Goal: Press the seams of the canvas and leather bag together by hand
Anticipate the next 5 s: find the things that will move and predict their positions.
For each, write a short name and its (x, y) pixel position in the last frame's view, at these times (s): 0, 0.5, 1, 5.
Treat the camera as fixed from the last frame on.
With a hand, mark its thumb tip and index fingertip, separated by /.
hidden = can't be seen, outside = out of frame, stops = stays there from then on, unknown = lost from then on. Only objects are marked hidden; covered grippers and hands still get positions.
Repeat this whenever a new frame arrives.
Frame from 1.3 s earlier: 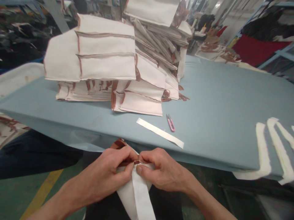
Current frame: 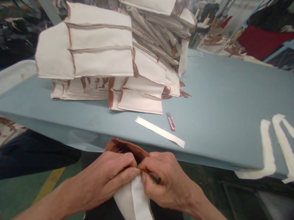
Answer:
canvas bag with brown leather trim: (132, 194) (132, 200) (132, 204) hidden
left hand: (133, 167)/(128, 183) (132, 189)/(121, 205) (130, 181)/(121, 203) (117, 115)/(116, 105)
right hand: (147, 175)/(141, 180) (141, 190)/(138, 204) (145, 187)/(140, 195) (157, 116)/(158, 119)

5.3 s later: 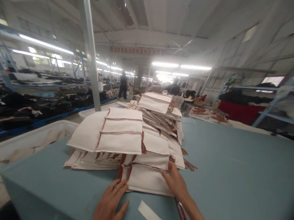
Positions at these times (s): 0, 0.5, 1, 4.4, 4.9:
canvas bag with brown leather trim: (150, 162) (153, 166) (161, 167) outside outside
left hand: (125, 199)/(129, 186) (122, 194)/(123, 179) (124, 180)/(131, 171) outside outside
right hand: (163, 169)/(166, 163) (170, 164)/(171, 170) (182, 170)/(183, 177) outside outside

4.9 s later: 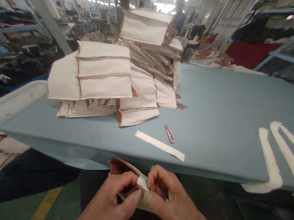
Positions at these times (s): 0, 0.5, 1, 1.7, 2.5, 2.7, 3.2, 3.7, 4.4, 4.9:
canvas bag with brown leather trim: (138, 193) (144, 197) (145, 200) (146, 194) (140, 197) (139, 197) (138, 194) (138, 195) (136, 194) (143, 189)
left hand: (138, 190)/(140, 201) (140, 189)/(143, 204) (142, 184)/(141, 203) (146, 190)/(146, 199) (143, 182)/(139, 196) (143, 182)/(140, 196) (137, 189)/(137, 199) (137, 192)/(141, 197) (137, 185)/(140, 193) (149, 183)/(155, 188)
right hand: (139, 197)/(151, 194) (150, 199)/(153, 192) (148, 197)/(151, 194) (147, 194)/(155, 193) (145, 190)/(148, 200) (148, 189)/(149, 198) (145, 189)/(151, 200) (145, 188)/(148, 197) (145, 189)/(146, 198) (154, 178)/(151, 186)

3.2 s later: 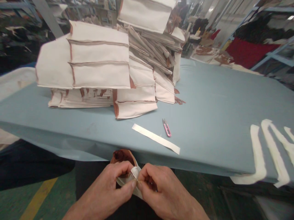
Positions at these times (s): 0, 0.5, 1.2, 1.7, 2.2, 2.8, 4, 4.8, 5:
canvas bag with brown leather trim: (133, 183) (133, 185) (131, 184) (138, 179) (141, 179) (133, 182) (129, 186) stops
left hand: (133, 179)/(133, 188) (132, 182)/(136, 186) (132, 175)/(135, 183) (144, 174)/(150, 178) (143, 173)/(147, 181) (138, 177)/(146, 188) (136, 185)/(145, 195) (136, 180)/(137, 195) (133, 173)/(133, 189)
right hand: (140, 179)/(146, 189) (140, 178)/(144, 186) (140, 180)/(141, 188) (150, 169)/(147, 176) (147, 166)/(148, 173) (146, 174)/(143, 180) (142, 174)/(145, 184) (138, 187)/(135, 188) (144, 183)/(137, 182)

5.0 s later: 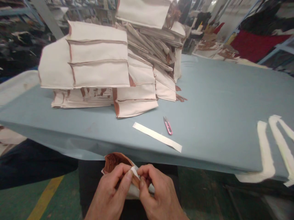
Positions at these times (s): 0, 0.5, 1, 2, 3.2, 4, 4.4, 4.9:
canvas bag with brown leather trim: (131, 183) (130, 185) (130, 186) (134, 181) (134, 166) (137, 163) (140, 162) (141, 161)
left hand: (132, 170)/(133, 186) (130, 169)/(128, 189) (129, 178)/(132, 190) (134, 169)/(128, 187) (127, 140)/(129, 142) (135, 137)/(136, 131) (136, 136)/(137, 129) (145, 132)/(140, 141)
right hand: (144, 180)/(137, 180) (141, 193)/(143, 195) (132, 182)/(137, 195) (141, 183)/(138, 186) (144, 129)/(144, 131) (148, 132)/(147, 133) (155, 130)/(156, 134) (151, 136)/(152, 138)

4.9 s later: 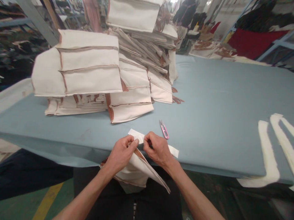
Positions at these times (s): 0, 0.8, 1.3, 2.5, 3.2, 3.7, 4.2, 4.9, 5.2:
canvas bag with brown leather trim: (134, 171) (129, 167) (132, 165) (129, 164) (132, 164) hidden hidden (130, 163) (130, 161)
white fabric strip: (154, 143) (170, 134) (205, 143) (196, 147) (198, 146) (196, 148) (208, 147) stops
left hand: (138, 139)/(134, 149) (129, 137)/(124, 144) stops
right hand: (146, 142)/(146, 144) (175, 122)/(177, 129) (232, 124)/(219, 132) (181, 136)/(183, 143) (207, 140)/(213, 139) (215, 142)/(217, 147) (223, 136)/(223, 144) (219, 137)/(223, 140) unknown

